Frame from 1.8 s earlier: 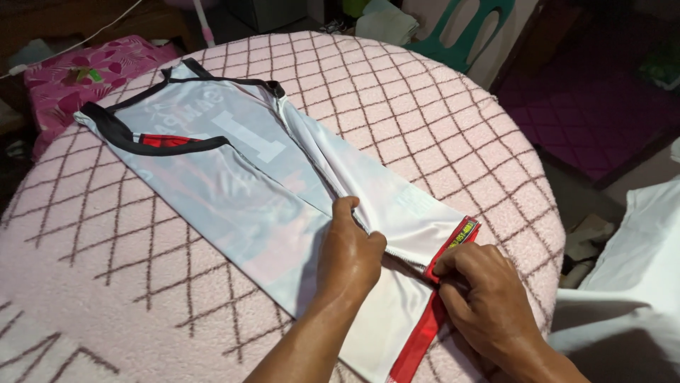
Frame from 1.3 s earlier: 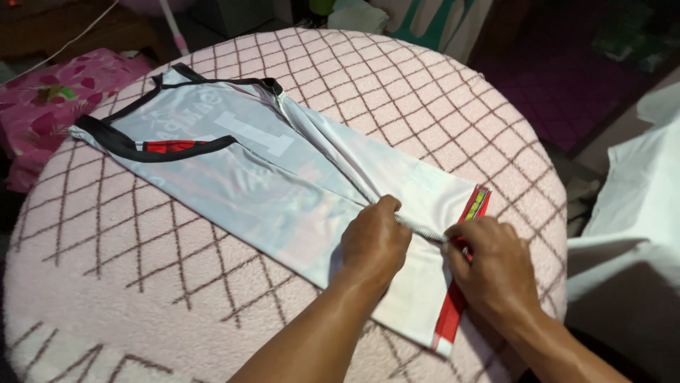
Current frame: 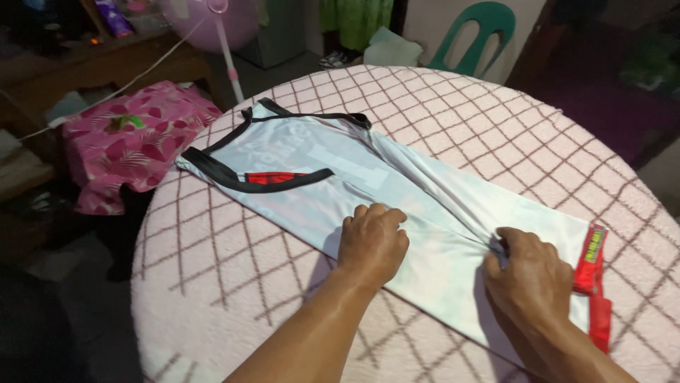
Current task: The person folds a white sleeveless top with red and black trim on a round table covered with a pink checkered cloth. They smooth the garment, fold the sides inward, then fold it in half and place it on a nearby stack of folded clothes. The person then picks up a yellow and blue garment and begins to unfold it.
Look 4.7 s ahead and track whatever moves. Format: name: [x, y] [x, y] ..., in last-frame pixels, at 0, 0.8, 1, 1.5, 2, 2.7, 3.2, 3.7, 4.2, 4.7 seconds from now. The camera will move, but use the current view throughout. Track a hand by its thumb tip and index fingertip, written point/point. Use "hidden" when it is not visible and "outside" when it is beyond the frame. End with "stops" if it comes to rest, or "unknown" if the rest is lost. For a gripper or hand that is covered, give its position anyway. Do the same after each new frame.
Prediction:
white sleeveless jersey with red and black trim: [388, 202] [386, 206] [384, 203] [367, 202] [355, 197] [361, 205] [369, 208] [369, 206] [365, 208] [354, 204]
left hand: [401, 235]/[402, 222] [373, 236]/[378, 226] [370, 208]/[372, 198] [370, 146]/[360, 123] [366, 132]/[356, 136] [343, 161]/[323, 133] [340, 158]/[317, 140] [332, 177]/[306, 149] [338, 184]/[316, 145] [408, 222]/[408, 216]
right hand: [492, 257]/[501, 236] [488, 252]/[496, 236] [482, 247]/[492, 233] [409, 214]/[418, 189] [397, 211]/[407, 195] [546, 277]/[538, 283] [608, 294]/[601, 295] [572, 273]/[576, 289] [483, 262]/[495, 263] [435, 268]/[442, 262]

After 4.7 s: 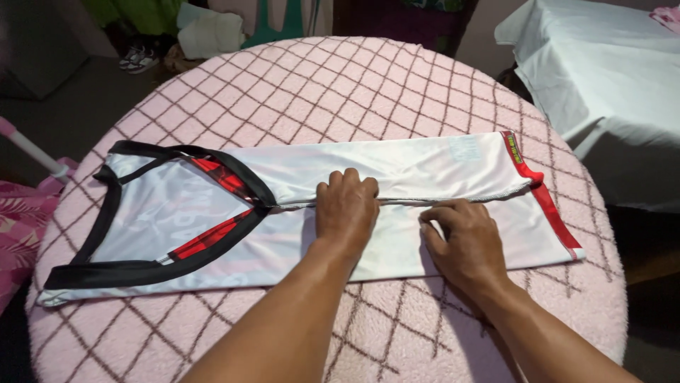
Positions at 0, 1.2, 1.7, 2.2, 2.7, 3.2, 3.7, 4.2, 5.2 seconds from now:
white sleeveless jersey with red and black trim: [313, 211] [318, 206] [321, 207] [325, 209] [316, 211] [314, 210] [307, 214] [323, 216] [292, 213]
left hand: [377, 201]/[373, 195] [370, 199]/[375, 198] [380, 206]/[375, 195] [274, 197]/[252, 189] [255, 192]/[239, 207] [256, 188]/[243, 200] [253, 190]/[243, 195] [247, 202]/[237, 201] [148, 179]/[137, 168]
right hand: [425, 228]/[426, 220] [514, 176]/[510, 187] [523, 184]/[544, 180] [436, 196]/[436, 186] [372, 215]/[372, 198] [368, 207]/[372, 203] [365, 205]/[366, 203] [340, 222]/[338, 208] [224, 219]/[239, 201]

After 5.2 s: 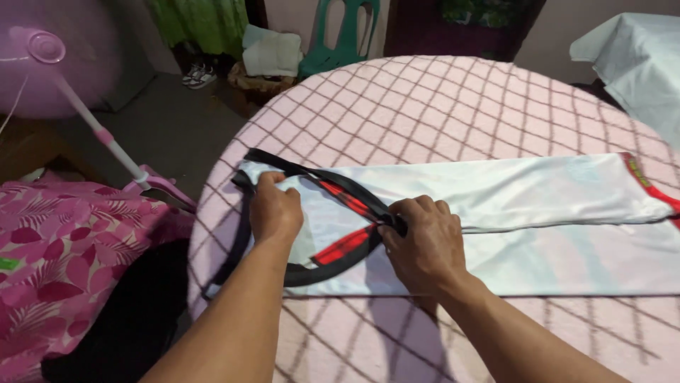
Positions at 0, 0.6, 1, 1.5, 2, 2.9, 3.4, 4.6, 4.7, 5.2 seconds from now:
white sleeveless jersey with red and black trim: [441, 226] [432, 225] [433, 221] [436, 224] [437, 227] [464, 223] [466, 224] [449, 223] [455, 223] [465, 221]
left hand: [290, 189]/[278, 178] [262, 171]/[253, 157] [245, 175]/[250, 165] [252, 175]/[247, 170] [252, 174]/[242, 167] [432, 229]/[435, 225] [421, 226]/[423, 223] [431, 224]/[427, 222] [430, 222]/[425, 220] [439, 222]/[435, 214]
right hand: [384, 229]/[394, 212] [377, 205]/[381, 193] [371, 205]/[373, 197] [408, 239]/[411, 217] [406, 243]/[408, 231] [545, 228]/[544, 218] [554, 223]/[554, 217] [586, 226]/[585, 215] [586, 224]/[582, 215] [623, 221]/[632, 212]

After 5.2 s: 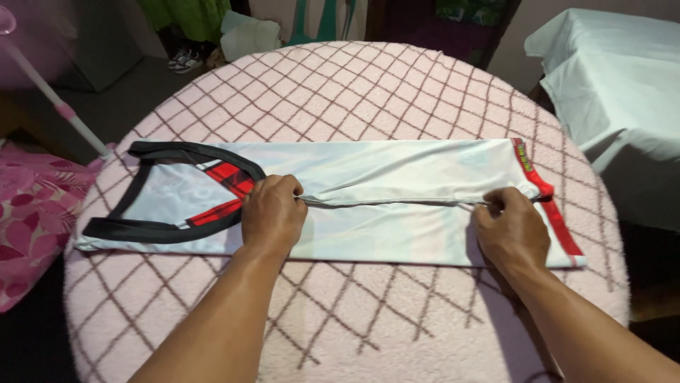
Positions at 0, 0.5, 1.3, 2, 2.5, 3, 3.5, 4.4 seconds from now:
white sleeveless jersey with red and black trim: [329, 202] [334, 203] [342, 208] [332, 205] [334, 204] [336, 208] [334, 209] [318, 206]
left hand: [301, 201]/[298, 193] [366, 206]/[370, 198] [369, 207]/[367, 205] [338, 180]/[325, 167] [324, 167]/[295, 147] [323, 180]/[297, 159] [418, 194]/[394, 158] [429, 162]/[417, 170]
right hand: [478, 209]/[490, 202] [536, 190]/[533, 208] [547, 208]/[568, 199] [456, 179]/[471, 165] [453, 173]/[479, 152] [502, 177]/[515, 160] [507, 191]/[543, 185] [445, 157]/[451, 156]

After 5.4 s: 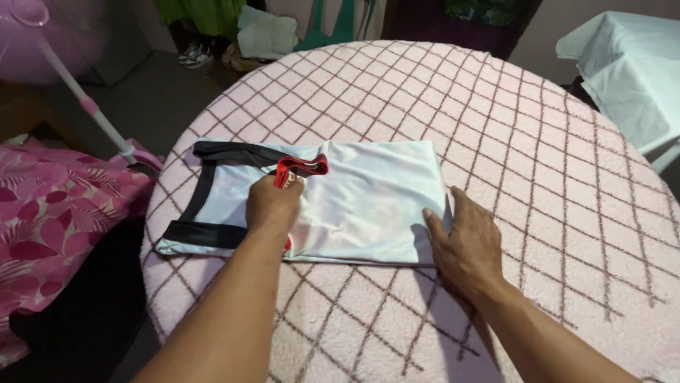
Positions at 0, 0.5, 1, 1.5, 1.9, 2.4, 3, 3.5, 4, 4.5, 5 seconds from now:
white sleeveless jersey with red and black trim: [324, 202] [321, 207] [318, 207] [314, 207] [291, 208] [281, 208] [274, 211] [280, 208] [284, 211] [286, 211] [279, 208]
left hand: [299, 183]/[290, 190] [292, 187]/[285, 190] [305, 178]/[281, 182] [300, 176]/[284, 187] [244, 166]/[238, 171] [200, 182]/[193, 184] [195, 191]/[175, 175] [254, 208]/[238, 173] [256, 183]/[246, 155] [216, 176]/[212, 157] [326, 218]/[307, 179]
right hand: [427, 214]/[455, 193] [380, 220]/[399, 186] [380, 222]/[400, 187] [372, 219]/[397, 186] [345, 220]/[374, 186] [320, 227]/[348, 192] [313, 224]/[343, 188] [331, 205]/[360, 178] [311, 184]/[336, 157] [377, 198]/[409, 188] [362, 194]/[379, 206]

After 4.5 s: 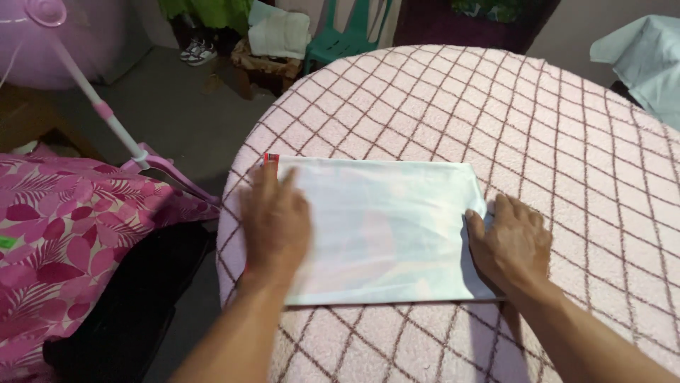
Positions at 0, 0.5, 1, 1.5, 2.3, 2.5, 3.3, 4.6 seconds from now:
white sleeveless jersey with red and black trim: [372, 230] [366, 227] [324, 222] [311, 225] [304, 226] [302, 226] [324, 230] [447, 242]
left hand: [302, 194]/[293, 171] [425, 239]/[395, 196] [340, 172]/[355, 182] [262, 194]/[258, 187] [276, 244]/[253, 196] [320, 256]/[291, 201] [331, 266]/[287, 212] [454, 341]/[441, 297]
right hand: [468, 215]/[497, 203] [468, 215]/[476, 225] [331, 205]/[341, 194] [357, 251]/[366, 243] [353, 230]/[370, 191] [318, 217]/[320, 183] [340, 177]/[348, 158] [523, 236]/[539, 238]

